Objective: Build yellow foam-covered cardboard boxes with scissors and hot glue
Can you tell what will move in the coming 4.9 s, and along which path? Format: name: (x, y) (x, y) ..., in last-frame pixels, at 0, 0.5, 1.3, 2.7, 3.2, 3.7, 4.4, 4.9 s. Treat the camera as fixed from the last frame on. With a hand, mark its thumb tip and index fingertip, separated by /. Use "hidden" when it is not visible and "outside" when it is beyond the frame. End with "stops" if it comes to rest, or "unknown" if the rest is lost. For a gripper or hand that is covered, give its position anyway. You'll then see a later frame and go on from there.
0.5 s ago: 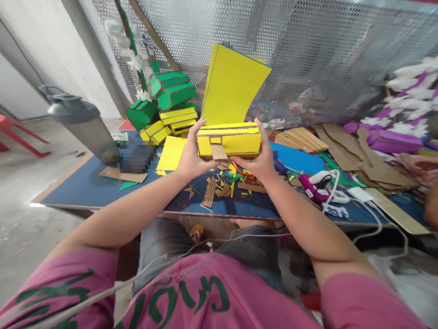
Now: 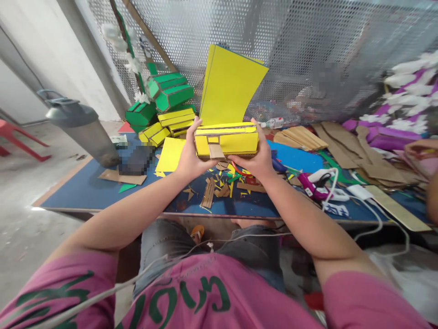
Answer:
yellow foam-covered cardboard box: (227, 142) (226, 142) (226, 141) (223, 140) (222, 152) (223, 150) (221, 137) (225, 137)
left hand: (222, 165)/(201, 121) (221, 175)/(199, 118) (212, 166)/(205, 122) (216, 160)/(201, 114) (223, 180)/(224, 135) (222, 177)/(220, 135) (207, 142)/(199, 117) (210, 143)/(207, 125)
right hand: (228, 160)/(253, 118) (229, 164)/(253, 119) (237, 165)/(248, 122) (235, 162)/(233, 136) unknown

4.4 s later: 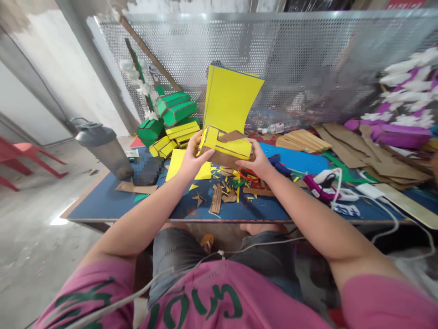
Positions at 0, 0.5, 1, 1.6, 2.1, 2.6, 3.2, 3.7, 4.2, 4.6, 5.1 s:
left hand: (213, 152)/(204, 130) (215, 152)/(211, 136) (215, 154)/(208, 136) (214, 154)/(208, 137) (214, 154)/(206, 137) (217, 158)/(209, 141) (220, 160)/(211, 143) (220, 161)/(211, 143) (218, 161)/(210, 141) (217, 161)/(210, 137) (228, 170)/(205, 132)
right hand: (235, 163)/(241, 139) (242, 156)/(248, 131) (244, 154)/(248, 131) (242, 154)/(247, 133) (242, 153)/(245, 133) (239, 158)/(243, 135) (240, 157)/(245, 137) (239, 156)/(244, 136) (238, 159)/(243, 139) (238, 159)/(244, 136) (230, 163)/(254, 129)

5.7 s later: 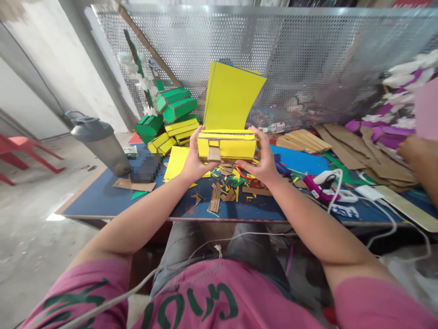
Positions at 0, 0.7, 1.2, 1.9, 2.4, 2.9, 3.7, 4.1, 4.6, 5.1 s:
yellow foam-covered cardboard box: (227, 146) (226, 146) (232, 150) (209, 128) (205, 126) (203, 124) (213, 130) (206, 127) (213, 136) (223, 140)
small brown cardboard panel: hidden hidden hidden (226, 153) (223, 151) (223, 157) (223, 179) (221, 170) (239, 135) (241, 146)
left hand: (222, 168)/(200, 126) (209, 145)/(216, 149) (214, 151)/(223, 158) (197, 137)/(212, 144) (193, 134)/(208, 141) (191, 133)/(206, 139) (201, 141)/(210, 143) (204, 142)/(207, 142) (211, 150)/(216, 148) (224, 160)/(219, 142)
right hand: (234, 162)/(251, 127) (245, 155)/(247, 129) (244, 151)/(247, 131) (230, 171)/(225, 166) (231, 169)/(224, 170) (230, 163)/(225, 164) (221, 194)/(220, 171) (231, 184)/(223, 168) (246, 153)/(240, 138) (242, 155)/(236, 138)

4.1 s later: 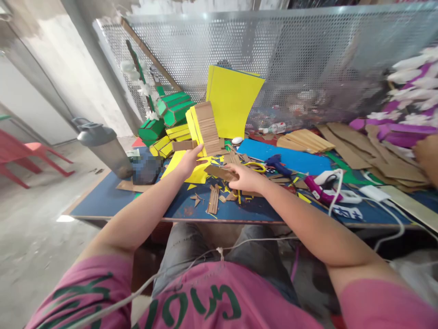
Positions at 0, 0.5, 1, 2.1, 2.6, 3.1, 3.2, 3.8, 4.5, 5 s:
yellow foam-covered cardboard box: (204, 130) (211, 138) (220, 142) (223, 152) (217, 159) (215, 156) (215, 153) (215, 156) stops
small brown cardboard panel: (220, 172) (236, 137) (238, 147) (249, 155) (238, 153) (232, 151) (233, 149) (233, 152) (230, 154) (229, 154)
left hand: (202, 144)/(206, 144) (209, 152)/(215, 150) (222, 162)/(218, 144) (217, 167)/(214, 142) (216, 166)/(212, 139) unknown
right hand: (230, 186)/(222, 170) (243, 154)/(237, 140) (238, 156)/(233, 140) (242, 164)/(237, 141) (239, 168)/(232, 144) (235, 165)/(232, 145) (235, 163)/(233, 142) (230, 165)/(228, 144) (229, 165)/(226, 145) (229, 166)/(225, 146)

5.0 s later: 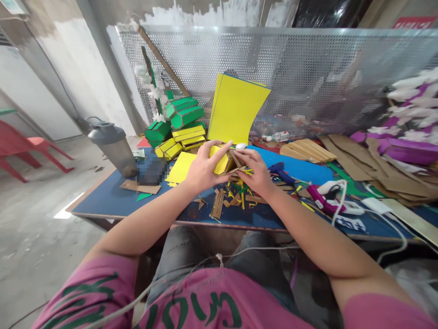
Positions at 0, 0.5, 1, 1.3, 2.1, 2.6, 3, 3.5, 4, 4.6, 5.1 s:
yellow foam-covered cardboard box: (220, 161) (224, 158) (228, 157) (228, 156) (227, 159) (225, 159) (220, 159) stops
small brown cardboard panel: (236, 159) (232, 155) (231, 151) (232, 150) (231, 149) (229, 151) (232, 154) (235, 156) stops
left hand: (233, 174)/(232, 143) (223, 171)/(217, 147) (215, 165)/(208, 139) (216, 164)/(209, 139) (215, 160)/(211, 140) (216, 162)/(212, 142) (224, 167)/(219, 141) (228, 169)/(224, 142) (228, 170)/(227, 145) (225, 168)/(226, 144) (225, 169)/(226, 143)
right hand: (235, 171)/(233, 151) (240, 170)/(242, 148) (245, 166)/(247, 151) (244, 166)/(247, 151) (248, 160)/(243, 157) (245, 163)/(244, 157) (244, 164)/(239, 154) (246, 162)/(239, 154) (247, 162)/(238, 154) (246, 163)/(239, 152) (245, 162)/(243, 150)

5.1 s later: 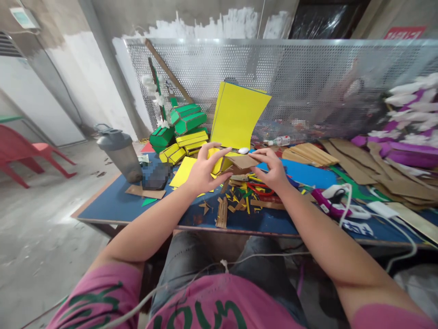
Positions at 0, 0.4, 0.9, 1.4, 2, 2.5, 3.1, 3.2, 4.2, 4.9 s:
yellow foam-covered cardboard box: (224, 163) (226, 163) (233, 164) (236, 165) (240, 163) stops
left hand: (230, 173)/(231, 149) (229, 171)/(230, 150) (228, 167)/(221, 148) (227, 184)/(218, 145) (220, 169)/(227, 152) (224, 169)/(226, 152) (224, 170)/(227, 153) (223, 170)/(226, 153) stops
right hand: (250, 166)/(247, 155) (248, 166)/(246, 155) (255, 160)/(250, 157) (254, 160)/(254, 155) (255, 172)/(256, 148) (251, 177)/(255, 148) stops

